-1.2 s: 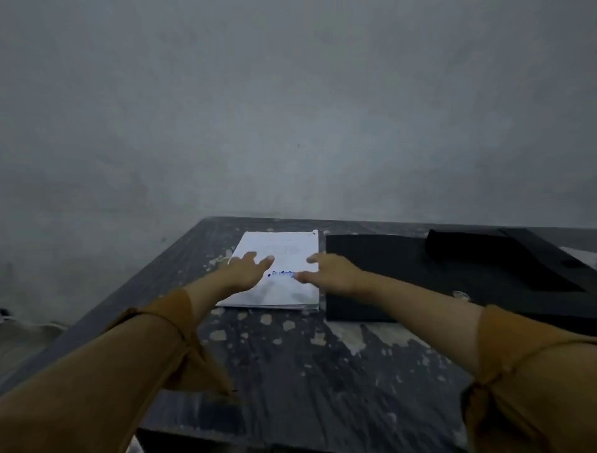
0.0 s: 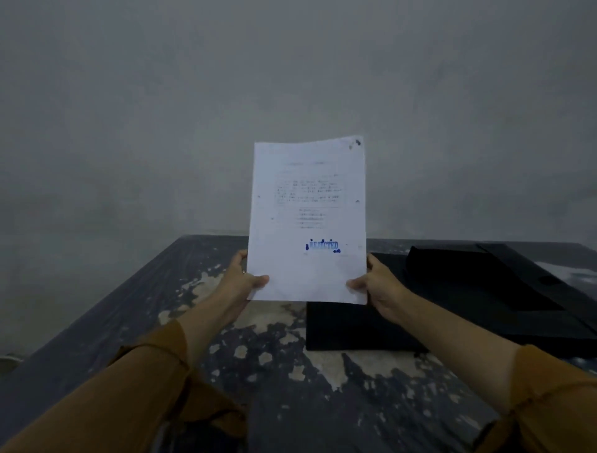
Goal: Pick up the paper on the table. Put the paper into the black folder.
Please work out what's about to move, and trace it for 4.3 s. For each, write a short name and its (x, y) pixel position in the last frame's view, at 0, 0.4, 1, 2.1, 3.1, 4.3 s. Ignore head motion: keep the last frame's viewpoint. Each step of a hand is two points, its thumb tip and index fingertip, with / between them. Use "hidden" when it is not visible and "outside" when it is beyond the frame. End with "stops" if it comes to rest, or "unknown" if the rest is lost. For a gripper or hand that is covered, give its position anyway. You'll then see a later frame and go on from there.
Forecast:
stack of white stamped papers: (308, 221) (340, 234) (344, 233) (341, 243) (399, 294) (380, 299)
left hand: (269, 280)/(254, 256) (306, 272)/(290, 244) (284, 136)/(284, 148) (302, 274)/(292, 263) (364, 306)/(356, 293) (342, 310)/(339, 294)
right hand: (348, 288)/(345, 259) (380, 282)/(374, 255) (389, 151)/(382, 165) (383, 280)/(377, 265) (468, 331)/(459, 301) (424, 348)/(417, 305)

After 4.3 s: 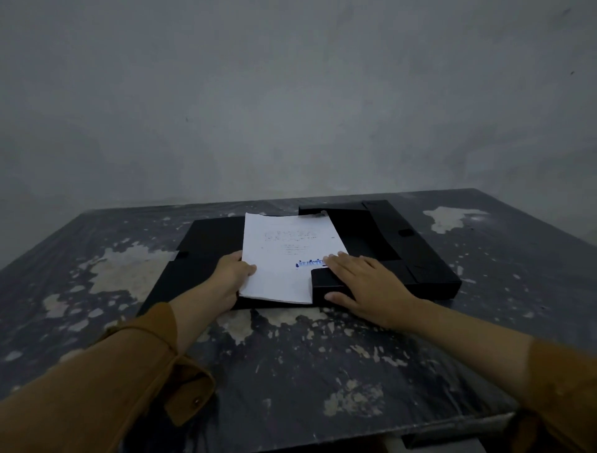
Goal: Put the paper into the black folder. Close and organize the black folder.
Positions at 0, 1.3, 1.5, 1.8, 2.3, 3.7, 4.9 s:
stack of white stamped papers: (292, 254) (344, 243) (344, 242) (339, 243) (348, 238) (343, 240) hidden
black box folder: (359, 248) (349, 259) (348, 259) (331, 262) (332, 265) (328, 259) (360, 247)
left hand: (253, 269)/(253, 254) (322, 244)/(312, 244) (323, 247)/(313, 239) (314, 263)/(311, 254) (323, 287)/(311, 258) (203, 234)/(154, 202) (328, 253)/(316, 237)
right hand: (326, 293)/(324, 255) (382, 255)/(401, 233) (382, 256)/(401, 235) (349, 254)/(327, 243) (316, 244)/(302, 232) (258, 260)/(254, 265) (402, 242)/(400, 242)

